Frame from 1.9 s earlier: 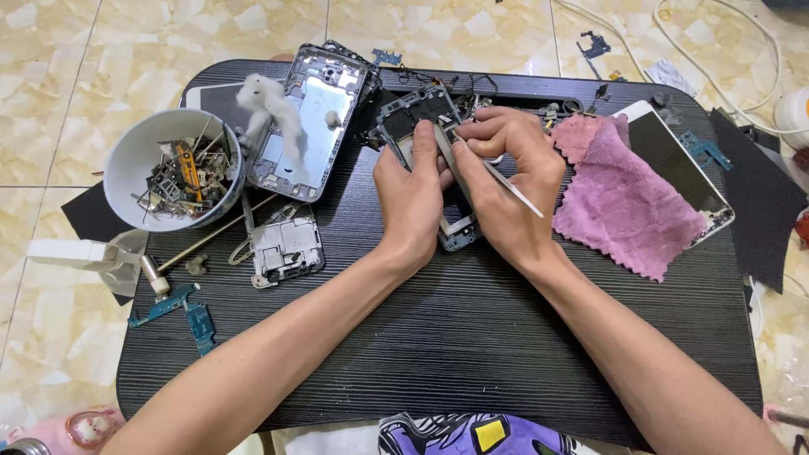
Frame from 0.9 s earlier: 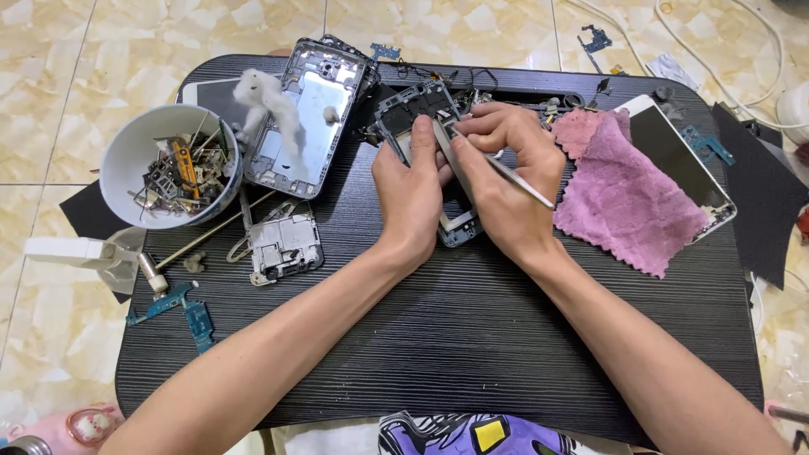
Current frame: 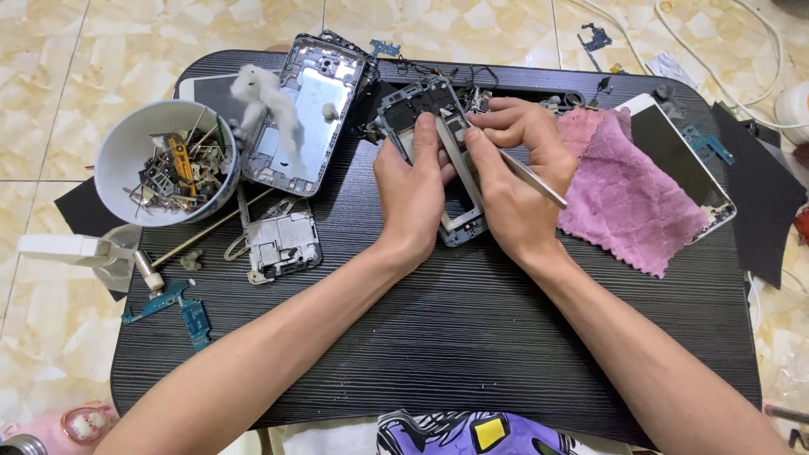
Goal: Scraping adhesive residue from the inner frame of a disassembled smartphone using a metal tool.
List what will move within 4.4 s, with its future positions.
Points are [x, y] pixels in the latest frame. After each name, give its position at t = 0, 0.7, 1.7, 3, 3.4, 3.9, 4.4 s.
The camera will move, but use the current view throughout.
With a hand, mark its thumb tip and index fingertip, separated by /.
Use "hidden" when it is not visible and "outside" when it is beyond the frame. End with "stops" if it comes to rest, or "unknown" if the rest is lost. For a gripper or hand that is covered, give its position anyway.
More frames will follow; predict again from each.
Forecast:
metal tweezers: [516, 166] [509, 163] [508, 167] [527, 178] [519, 162] [539, 144] [511, 177]
left hand: [425, 116]/[441, 123] [424, 117]/[436, 123] [421, 115]/[434, 118] [421, 119]/[430, 112] [425, 117]/[433, 113] [422, 120]/[432, 125] [422, 121]/[424, 130]
right hand: [473, 126]/[483, 146] [465, 127]/[478, 144] [465, 127]/[479, 146] [482, 129]/[501, 133] [475, 142]/[487, 127] [485, 129]/[507, 125] [480, 141]/[485, 158]

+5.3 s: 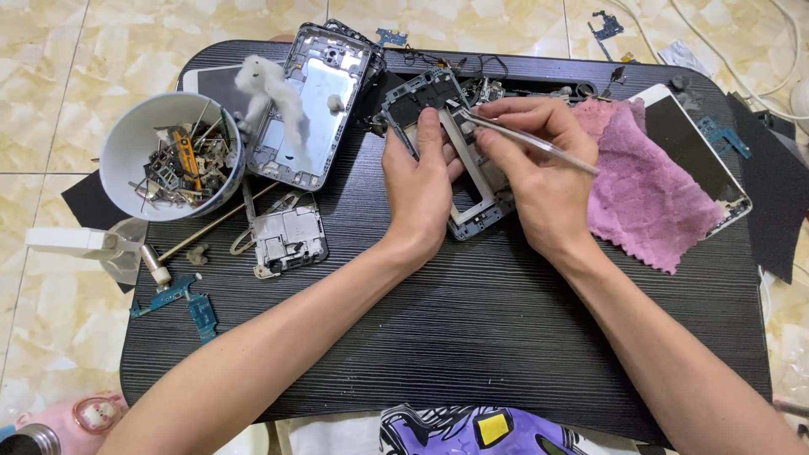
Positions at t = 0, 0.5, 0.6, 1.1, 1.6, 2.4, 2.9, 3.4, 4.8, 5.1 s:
metal tweezers: [526, 139] [557, 114] [555, 115] [542, 124] [541, 123] [531, 133] [528, 146] [519, 156] [524, 149] [527, 142]
left hand: [428, 112]/[395, 119] [426, 121]/[432, 116] stops
right hand: [479, 131]/[500, 128] [504, 110]/[505, 106] [502, 111]/[504, 107] [488, 121]/[494, 119] [491, 120]/[495, 117] [479, 123]/[483, 126] [479, 123]/[487, 128] [470, 132]/[479, 138] [471, 128]/[481, 134] [474, 127]/[480, 129]

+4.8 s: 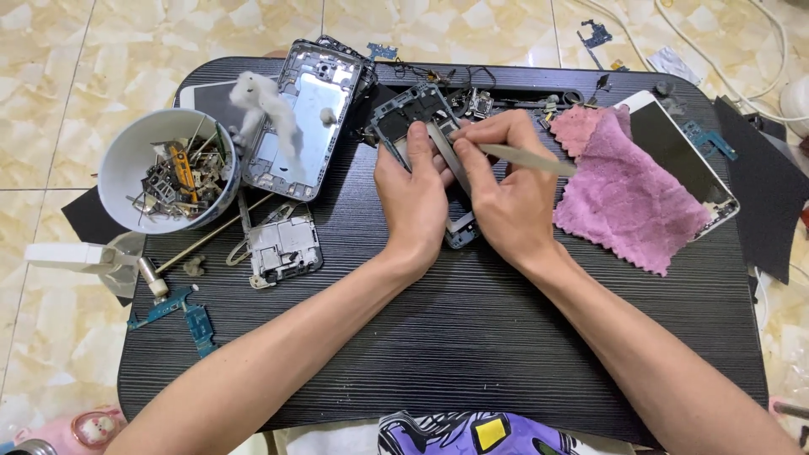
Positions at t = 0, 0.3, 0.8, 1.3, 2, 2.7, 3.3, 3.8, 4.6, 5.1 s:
metal tweezers: [512, 154] [515, 148] [514, 152] [507, 156] [519, 144] [506, 155] [508, 152] [505, 157] [515, 147] [523, 141]

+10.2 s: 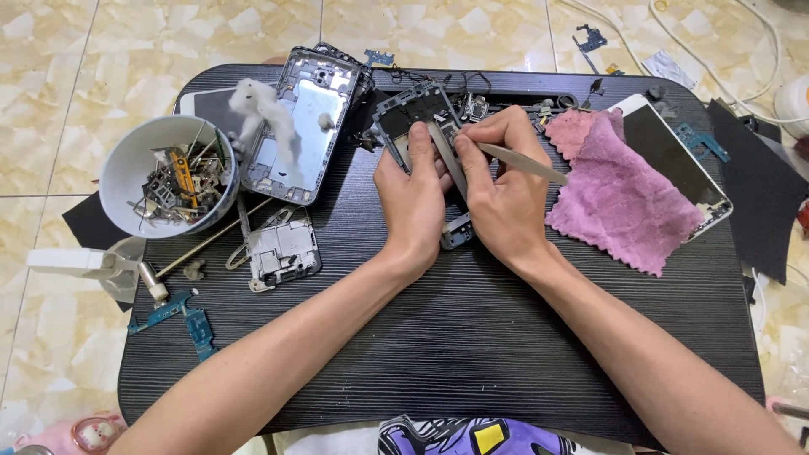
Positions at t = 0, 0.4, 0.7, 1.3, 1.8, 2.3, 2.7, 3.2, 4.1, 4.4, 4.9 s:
metal tweezers: [509, 157] [514, 154] [503, 165] [525, 151] [529, 156] [537, 146] [538, 150] [518, 165] [494, 178] [503, 174] [513, 170]
right hand: [463, 134]/[472, 137] [470, 130]/[479, 137] [458, 137]/[467, 143] [470, 130]/[482, 134] [478, 127]/[487, 124] [492, 117]/[486, 127] [482, 121]/[486, 135] [474, 137]/[495, 134] [457, 141]/[471, 155] [461, 137]/[474, 152] [474, 137]/[486, 151]

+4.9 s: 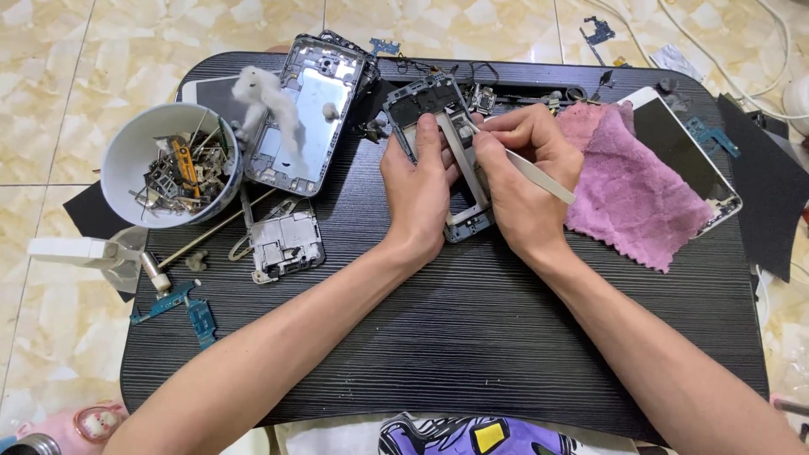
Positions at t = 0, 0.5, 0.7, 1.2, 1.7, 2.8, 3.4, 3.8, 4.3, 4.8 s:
metal tweezers: [522, 166] [512, 166] [518, 163] [519, 162] [518, 164] [516, 165] [518, 168] [523, 166] [507, 175] [520, 168]
right hand: [482, 131]/[495, 146] [471, 134]/[486, 147] [477, 131]/[494, 145] [474, 129]/[490, 144] [475, 128]/[493, 145] [473, 129]/[492, 149] [477, 129]/[495, 151] [479, 128]/[496, 149] [464, 134]/[483, 158] [478, 129]/[493, 147]

